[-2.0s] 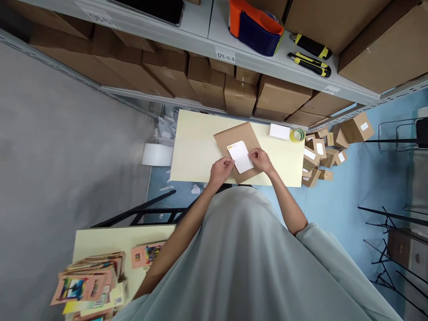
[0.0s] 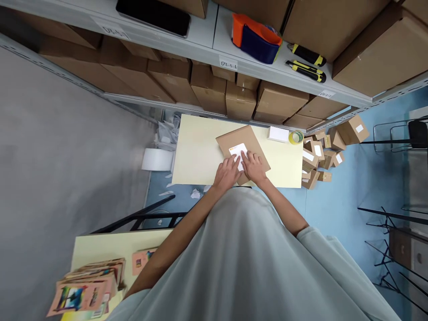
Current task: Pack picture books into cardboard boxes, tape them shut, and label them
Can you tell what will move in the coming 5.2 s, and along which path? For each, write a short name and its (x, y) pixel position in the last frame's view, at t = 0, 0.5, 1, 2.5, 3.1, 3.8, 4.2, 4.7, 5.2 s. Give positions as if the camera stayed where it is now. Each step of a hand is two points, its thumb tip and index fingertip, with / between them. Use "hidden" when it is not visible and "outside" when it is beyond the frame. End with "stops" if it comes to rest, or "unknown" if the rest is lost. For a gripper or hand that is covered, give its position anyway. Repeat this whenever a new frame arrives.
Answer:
taped cardboard box: (243, 153) (243, 153) (243, 153) (246, 149) (241, 152) (240, 148) (241, 145) (241, 147) (238, 160)
white shipping label: (239, 157) (239, 157) (239, 158) (248, 154) hidden hidden hidden hidden (238, 162)
left hand: (241, 171)/(241, 157) (242, 171)/(238, 151) (239, 165)/(240, 152) (223, 168)/(220, 159) (217, 149)/(216, 146) (241, 163)/(242, 149) (238, 160)/(234, 143) (223, 163)/(215, 149) (216, 151)/(214, 153)
right hand: (242, 162)/(241, 151) (244, 157)/(242, 147) (242, 158)/(242, 147) (263, 162)/(268, 156) (265, 152)/(266, 163) (240, 158)/(239, 146) (260, 157)/(263, 147) (255, 160)/(268, 148) (262, 151)/(262, 157)

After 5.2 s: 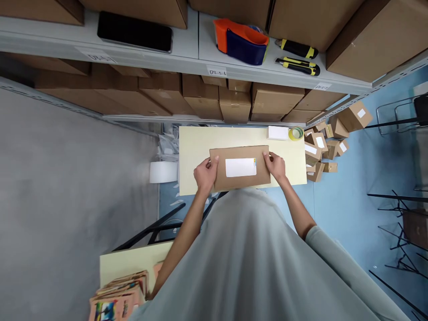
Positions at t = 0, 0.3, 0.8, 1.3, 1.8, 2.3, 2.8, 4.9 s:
taped cardboard box: (240, 167) (240, 166) (240, 166) (239, 166) (239, 165) (241, 162) (242, 153) (249, 153)
white shipping label: (241, 167) (241, 165) (240, 165) (240, 165) (240, 164) (240, 144) hidden hidden
left hand: (218, 159)/(215, 161) (221, 160)/(217, 159) (230, 179)/(220, 169) (226, 171)/(221, 169) (226, 177)/(218, 170) (219, 166)/(216, 162) (233, 160)/(226, 148) (228, 155)/(228, 153)
right hand: (263, 153)/(263, 158) (261, 154)/(262, 156) (257, 171)/(262, 161) (255, 167)/(263, 161) (256, 173)/(267, 160) (263, 157)/(264, 160) (255, 156)/(259, 144) (266, 157)/(277, 148)

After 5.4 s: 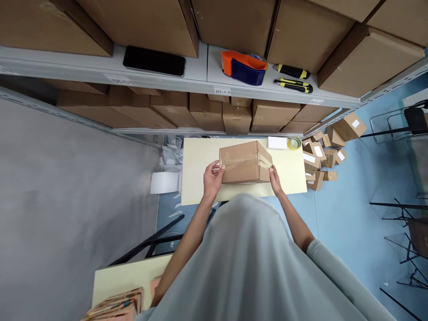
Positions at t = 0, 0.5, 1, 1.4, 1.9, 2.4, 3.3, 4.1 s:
taped cardboard box: (245, 162) (242, 164) (255, 175) (262, 178) (296, 169) (318, 152) (311, 160) (311, 160)
white shipping label: hidden hidden (256, 192) (262, 195) (294, 184) (312, 164) (310, 157) (310, 157)
left hand: (224, 165)/(219, 161) (222, 174)/(217, 166) (226, 181)/(231, 181) (247, 182)/(244, 182) (306, 170)/(300, 170) (327, 147)/(324, 148) (300, 181)/(292, 178) outside/(167, 298)
right hand: (271, 168)/(272, 164) (266, 173)/(271, 166) (275, 183)/(280, 176) (295, 187)/(291, 181) (343, 178)/(335, 174) (361, 159)/(352, 157) (321, 171)/(311, 172) (202, 267)/(203, 252)

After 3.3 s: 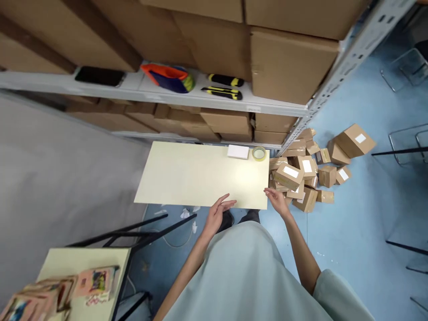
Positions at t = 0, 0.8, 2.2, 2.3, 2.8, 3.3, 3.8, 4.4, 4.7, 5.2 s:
pink picture book: hidden outside outside outside outside outside outside (108, 246) (142, 211) (145, 191)
left hand: (225, 200)/(230, 196) outside/(28, 307) outside outside outside outside outside (45, 281)/(74, 267) (101, 227)/(113, 224) (96, 203)/(111, 201)
right hand: (265, 191)/(263, 191) (47, 282)/(74, 264) outside outside outside outside outside (74, 270)/(101, 263) (128, 221)/(136, 222) (128, 197)/(139, 201)

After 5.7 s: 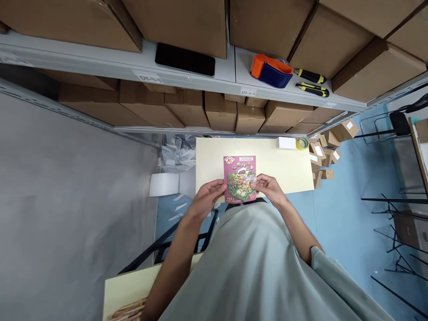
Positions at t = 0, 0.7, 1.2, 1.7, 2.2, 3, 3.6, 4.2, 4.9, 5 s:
pink picture book: (240, 178) (240, 171) (243, 178) (240, 165) (240, 163) (207, 150) stops
translucent white wrapping sheet: hidden hidden hidden hidden hidden (206, 180) (206, 180) (214, 184) (218, 182) (222, 182)
left hand: (227, 186)/(229, 185) (231, 178)/(226, 179) (229, 177)/(228, 177) (240, 170)/(234, 172) (239, 172)/(237, 168) (198, 162)/(198, 158) (191, 188)/(190, 186) (194, 190)/(195, 191) (196, 190)/(197, 191) (198, 189)/(199, 190)
right hand: (249, 186)/(254, 186) (252, 177)/(252, 180) (257, 168)/(252, 169) (249, 168)/(247, 174) (239, 175)/(237, 176) (213, 158)/(214, 152) (241, 175)/(243, 175) (241, 179)/(241, 180) (239, 179)/(238, 180) (242, 178)/(241, 179)

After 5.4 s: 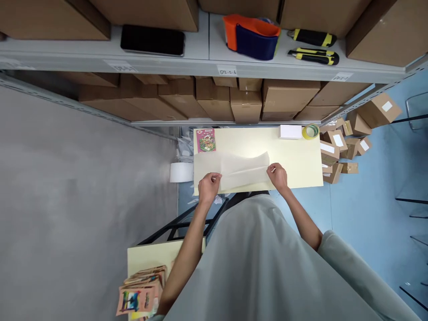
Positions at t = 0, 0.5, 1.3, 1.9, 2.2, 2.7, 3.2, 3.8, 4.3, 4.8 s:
pink picture book: (206, 140) (206, 140) (206, 140) (206, 140) (206, 140) (206, 140) (210, 140) (266, 169) (276, 166) (277, 165)
translucent white wrapping sheet: (242, 170) (266, 166) (248, 168) stops
left hand: (219, 176)/(220, 177) (247, 171)/(247, 172) (217, 173)/(217, 171) (193, 182)/(194, 177) (192, 183)/(194, 177) (197, 164)/(196, 160) (200, 147)/(202, 143) (257, 173)/(259, 174) (269, 171)/(268, 171) (268, 170)/(267, 171)
right hand: (270, 168)/(269, 169) (292, 168)/(291, 168) (258, 169)/(257, 170) (221, 154)/(222, 154) (221, 157)/(222, 155) (216, 151)/(218, 151) (215, 150)/(218, 150) (274, 169)/(274, 172) (284, 168)/(283, 168) (290, 167)/(288, 168)

